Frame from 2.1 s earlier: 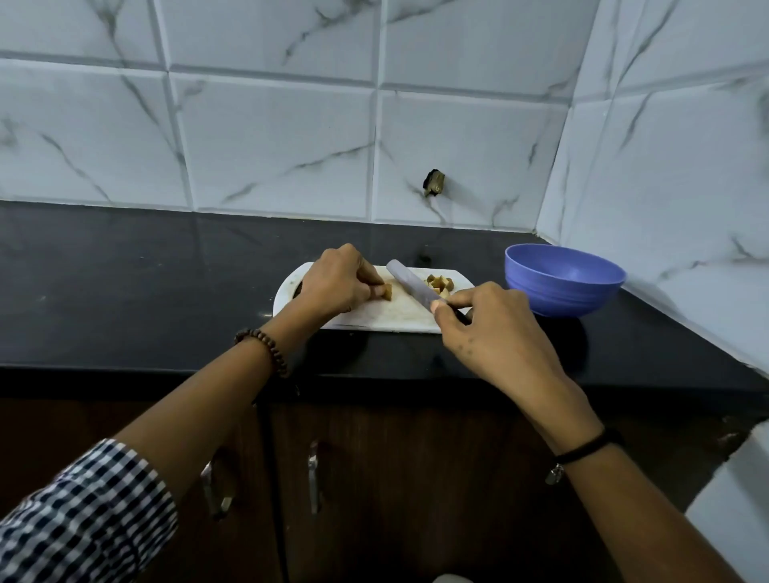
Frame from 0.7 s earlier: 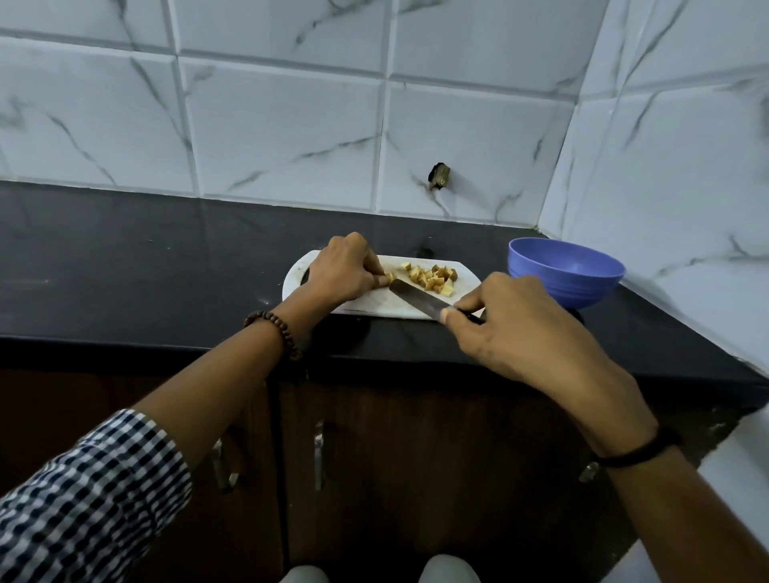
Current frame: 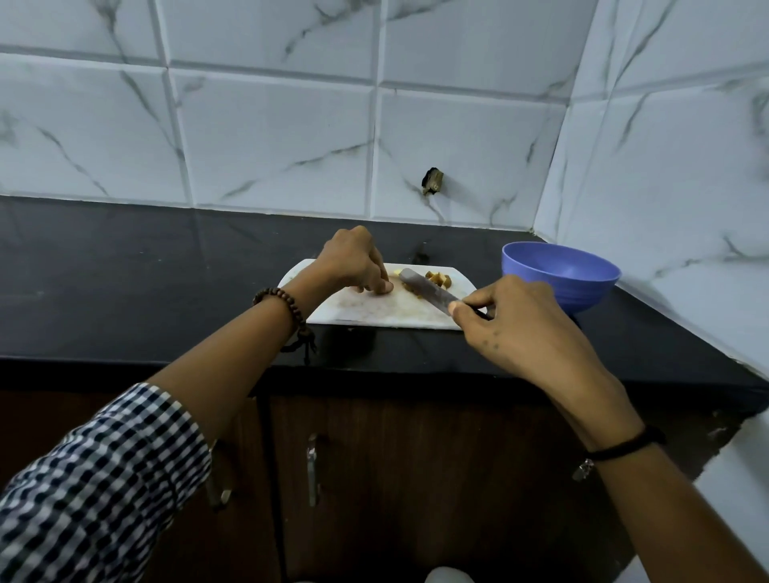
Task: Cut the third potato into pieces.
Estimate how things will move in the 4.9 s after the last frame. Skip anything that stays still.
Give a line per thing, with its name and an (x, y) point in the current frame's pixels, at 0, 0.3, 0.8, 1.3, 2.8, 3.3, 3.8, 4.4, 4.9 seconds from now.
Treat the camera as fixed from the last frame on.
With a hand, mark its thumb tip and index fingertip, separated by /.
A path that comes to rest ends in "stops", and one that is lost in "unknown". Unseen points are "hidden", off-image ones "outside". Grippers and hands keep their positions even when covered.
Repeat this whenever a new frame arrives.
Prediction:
kitchen knife with black handle: (437, 296) (433, 295) (408, 288) (407, 304) (398, 292) (399, 306) (403, 308) (413, 307) (433, 319)
cut potato piece: (386, 287) (375, 288) (375, 289) (379, 289) hidden (380, 297) (380, 291) (350, 285) (350, 285)
left hand: (387, 290)/(382, 284) (386, 287)/(376, 277) (383, 284)/(372, 277) (378, 282)/(370, 278) (382, 282)/(368, 285) (376, 287)/(375, 283) (373, 282)/(373, 280) (347, 274)/(354, 272) (334, 270)/(347, 268)
right hand: (454, 297)/(455, 308) (443, 298)/(447, 318) (420, 292)/(428, 295) (411, 320)/(420, 322) (400, 307)/(410, 303) (403, 323)/(410, 318) (407, 329)/(413, 322) (419, 312)/(426, 310) (447, 329)/(439, 299)

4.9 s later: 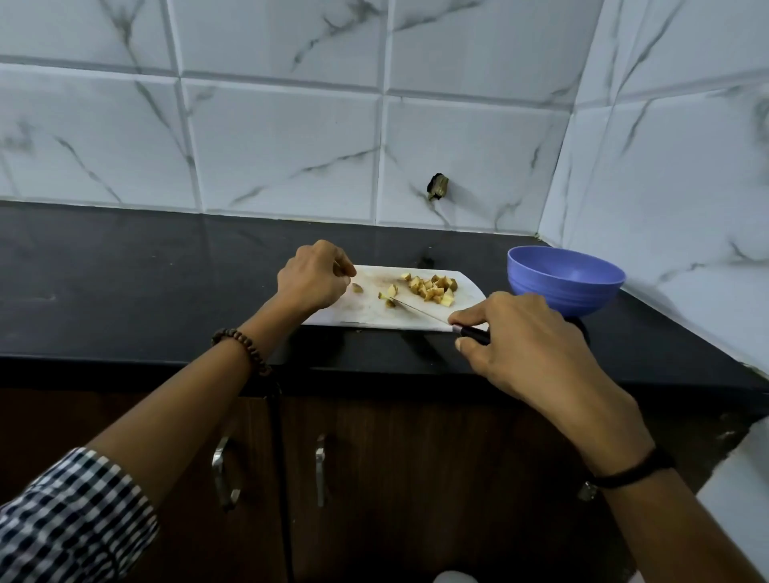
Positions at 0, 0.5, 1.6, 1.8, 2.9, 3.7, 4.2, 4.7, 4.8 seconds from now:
kitchen knife with black handle: (440, 321) (412, 320) (402, 297) (399, 296) (389, 295) (431, 294) (392, 302) (428, 303) (427, 304)
cut potato piece: (357, 288) (361, 289) (377, 290) (378, 290) (374, 291) (387, 289) (396, 288) hidden hidden
left hand: (342, 273)/(355, 271) (361, 282)/(354, 281) (375, 289)/(375, 286) (374, 286)/(376, 285) (372, 290)/(374, 284) (390, 286)/(387, 281) (348, 270)/(353, 268) (313, 275)/(333, 258) (303, 274)/(323, 252)
right hand: (454, 331)/(446, 302) (423, 331)/(419, 313) (408, 301)/(416, 305) (408, 303)/(420, 318) (401, 309)/(405, 308) (444, 295)/(445, 296) (402, 303)/(409, 307) (442, 304)/(450, 305) (438, 307)/(447, 309)

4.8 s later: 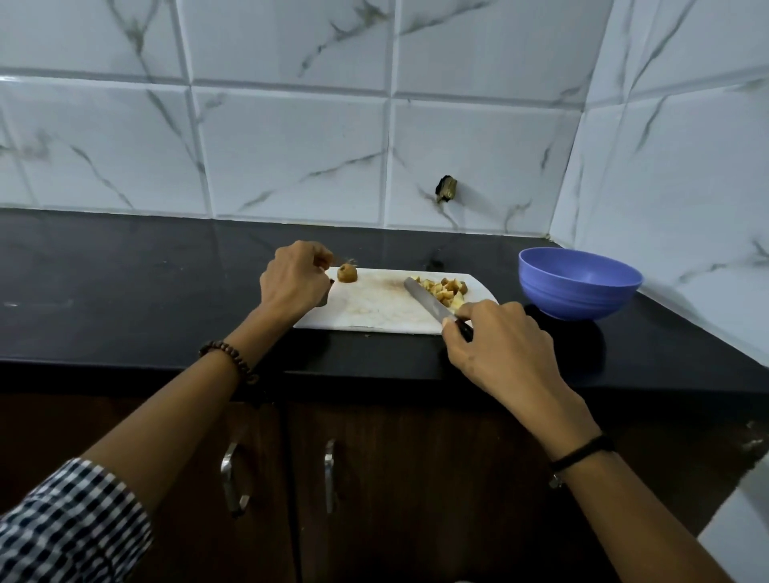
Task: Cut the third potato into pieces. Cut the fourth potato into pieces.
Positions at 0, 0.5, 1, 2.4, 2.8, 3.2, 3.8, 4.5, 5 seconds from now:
kitchen knife with black handle: (436, 308) (433, 302) (405, 279) (396, 271) (385, 260) (391, 282) (419, 291) (431, 276) (425, 291)
small brown potato: (347, 273) (365, 276) (383, 279) stops
left hand: (311, 278)/(331, 255) (365, 276)/(353, 271) (389, 281)/(384, 271) (382, 274)/(383, 273) (380, 274)/(381, 272) (380, 273)/(380, 270) (378, 277)/(374, 273) (358, 265)/(346, 263) (382, 271)/(395, 263)
right hand: (448, 310)/(457, 312) (446, 307)/(451, 308) (415, 283)/(421, 292) (408, 280)/(417, 300) (402, 276)/(405, 283) (406, 291)/(409, 299) (428, 294)/(436, 298) (443, 278)/(445, 284) (431, 300)/(445, 313)

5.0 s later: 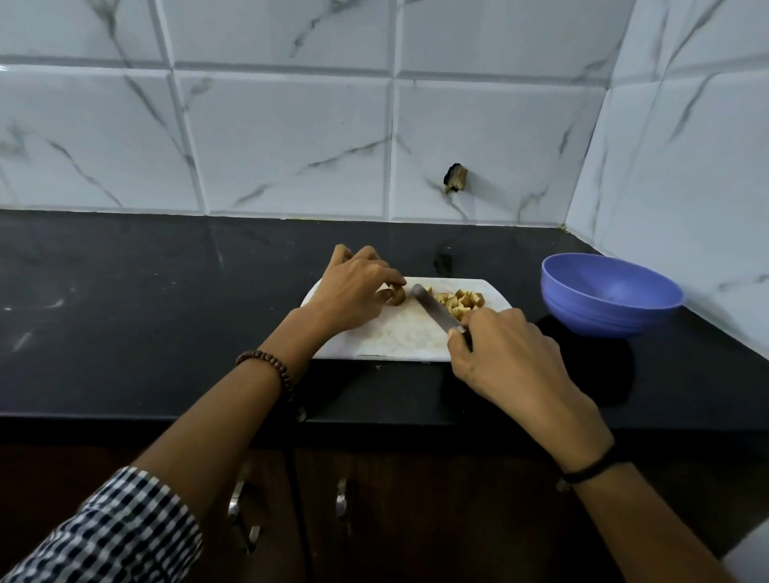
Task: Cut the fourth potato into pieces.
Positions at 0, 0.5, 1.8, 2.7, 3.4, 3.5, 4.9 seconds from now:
kitchen knife with black handle: (442, 316) (443, 302) (442, 315) (412, 292) (436, 334) (441, 336) (429, 307)
left hand: (391, 285)/(405, 275) (383, 290)/(389, 280) (397, 300)/(387, 293) (408, 299)/(408, 292) (401, 293)/(387, 292) (397, 293)/(382, 292) (407, 301)/(402, 296)
right hand: (449, 327)/(464, 340) (452, 311)/(463, 310) (452, 324)/(465, 331) (426, 302)/(432, 311) (447, 351)/(452, 343) (449, 342)/(456, 333) (438, 313)/(441, 299)

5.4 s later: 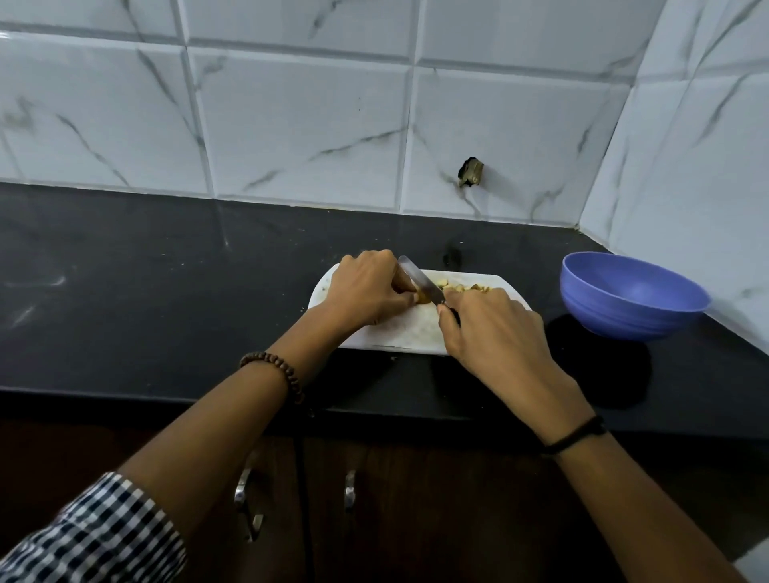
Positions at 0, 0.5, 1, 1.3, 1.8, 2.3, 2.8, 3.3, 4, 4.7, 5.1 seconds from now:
kitchen knife with black handle: (427, 286) (461, 325) (499, 305) (478, 303) (457, 301) (445, 299) (482, 328) (465, 305) (463, 315) (462, 305) (466, 299)
brown potato half: hidden hidden hidden hidden hidden (362, 276) hidden hidden (369, 283) (365, 285) (408, 302)
left hand: (418, 286)/(411, 289) (419, 292)/(413, 293) (426, 293)/(427, 288) (425, 289)/(422, 291) (425, 286)/(423, 286) (425, 286)/(420, 293) (432, 285)/(422, 286) (431, 282)/(427, 289) (373, 280)/(374, 275) (383, 290)/(375, 282) (411, 306)/(408, 283)
right hand: (445, 298)/(447, 299) (474, 334)/(477, 333) (513, 313)/(507, 295) (491, 313)/(487, 298) (468, 308)/(471, 310) (453, 313)/(460, 324) (497, 335)/(500, 333) (479, 315)/(480, 311) (473, 322)/(479, 315) (474, 311)/(477, 301) (476, 309)/(482, 292)

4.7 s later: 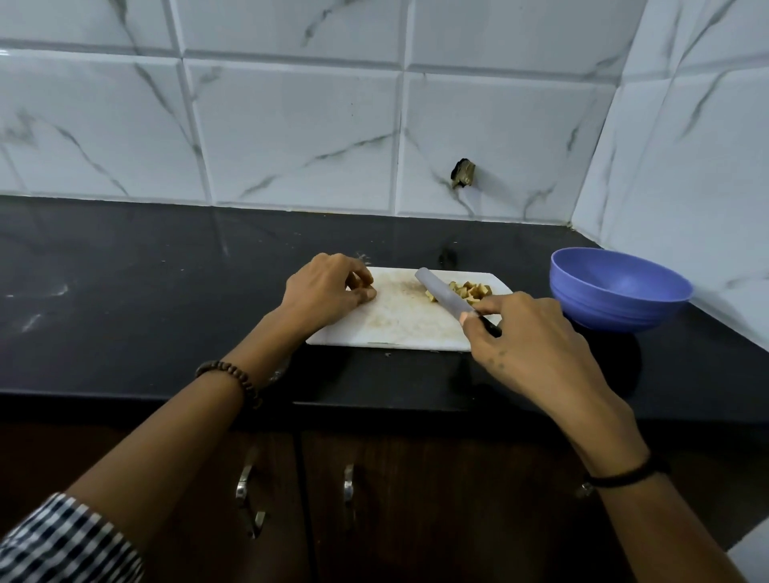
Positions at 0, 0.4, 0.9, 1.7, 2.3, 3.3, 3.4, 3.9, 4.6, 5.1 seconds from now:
kitchen knife with black handle: (452, 301) (455, 295) (428, 303) (403, 287) (437, 328) (442, 320) (438, 319) (428, 318) (435, 296) (432, 302)
brown potato half: (359, 285) (402, 300) (403, 298) (401, 299) (401, 299) (408, 300) stops
left hand: (377, 288)/(370, 282) (404, 304)/(401, 282) (395, 293)/(402, 289) (400, 295)/(403, 293) (397, 294)/(402, 293) (401, 303)/(419, 291) (399, 303)/(419, 288) (398, 299)/(406, 290) (408, 302)/(406, 290) (406, 294)/(407, 289)
right hand: (463, 306)/(467, 296) (465, 304)/(472, 288) (440, 309)/(441, 306) (416, 304)/(420, 296) (443, 345)/(453, 338) (446, 328)/(456, 324) (441, 329)/(452, 326) (419, 368)/(428, 347) (437, 325)/(450, 321) (432, 326)/(444, 327)

